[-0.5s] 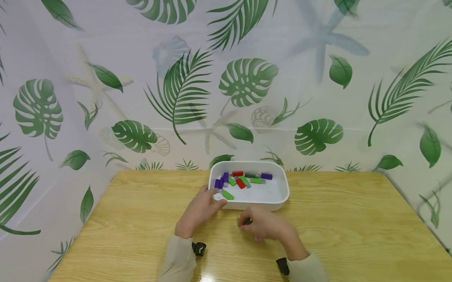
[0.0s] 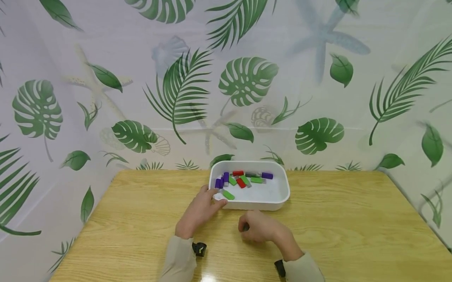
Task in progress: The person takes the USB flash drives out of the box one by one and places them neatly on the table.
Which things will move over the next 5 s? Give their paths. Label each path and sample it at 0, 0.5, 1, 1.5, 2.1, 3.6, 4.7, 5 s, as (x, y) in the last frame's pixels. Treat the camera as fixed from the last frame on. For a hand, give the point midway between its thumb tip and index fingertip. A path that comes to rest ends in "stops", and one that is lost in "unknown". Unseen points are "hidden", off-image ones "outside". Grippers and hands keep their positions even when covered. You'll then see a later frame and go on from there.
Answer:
right hand: (246, 227) (249, 227) (252, 230) (254, 229) (245, 216) (257, 183) stops

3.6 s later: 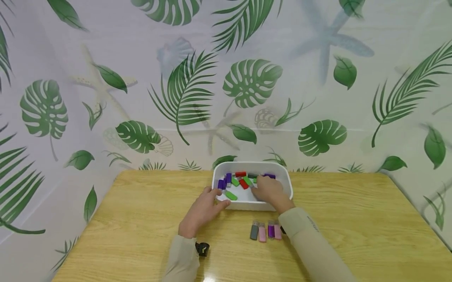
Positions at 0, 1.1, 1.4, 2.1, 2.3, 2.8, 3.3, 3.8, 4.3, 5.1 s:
green USB flash drive: (248, 182) (251, 182) (251, 183) (254, 176) (256, 174) (259, 176) (260, 177) (260, 178) (261, 186) (249, 227)
right hand: (260, 184) (259, 186) (259, 187) (262, 178) (265, 176) (266, 177) (268, 179) (268, 178) (268, 181) (252, 214)

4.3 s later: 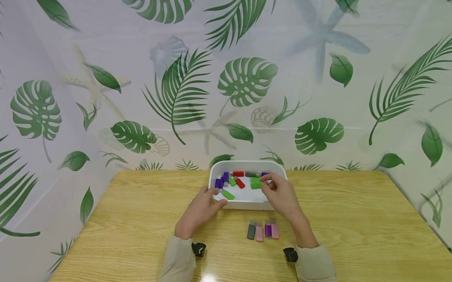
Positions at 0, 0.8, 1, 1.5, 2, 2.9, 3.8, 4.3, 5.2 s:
green USB flash drive: (257, 186) (245, 227) (243, 232) stops
right hand: (265, 180) (248, 214) (246, 219) (246, 221) (247, 222) (248, 220) (257, 184) (258, 187) (259, 177)

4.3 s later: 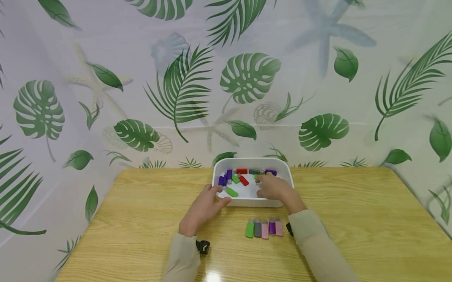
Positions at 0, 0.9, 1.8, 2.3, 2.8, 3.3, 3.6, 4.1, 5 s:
green USB flash drive: (257, 178) (257, 178) (258, 181) (256, 182) (257, 175) (273, 170) (275, 172) (275, 171) (260, 186)
right hand: (261, 184) (262, 175) (262, 179) (260, 179) (260, 171) (271, 167) (274, 170) (274, 172) (261, 185)

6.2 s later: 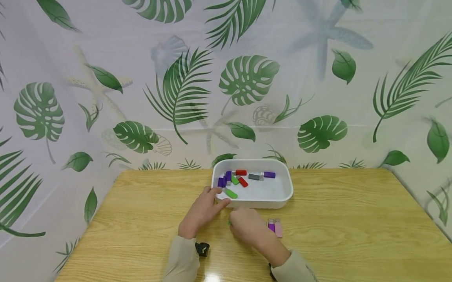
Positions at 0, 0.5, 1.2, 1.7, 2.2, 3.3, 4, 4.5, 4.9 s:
green USB flash drive: (231, 223) (230, 229) (232, 230) (236, 231) (240, 232) (242, 228) stops
right hand: (240, 218) (240, 224) (239, 225) (244, 228) (246, 228) (253, 190) (240, 191) stops

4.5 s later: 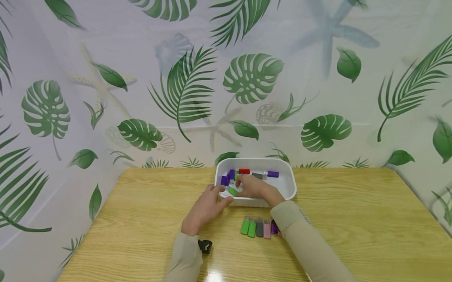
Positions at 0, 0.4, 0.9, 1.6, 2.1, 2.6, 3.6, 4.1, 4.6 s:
green USB flash drive: (232, 191) (233, 189) (240, 188) (257, 184) (260, 191) (260, 189) (258, 193) (252, 205) (238, 219)
right hand: (242, 187) (243, 186) (252, 186) (262, 180) (265, 186) (263, 184) (261, 189) (249, 203) (238, 214)

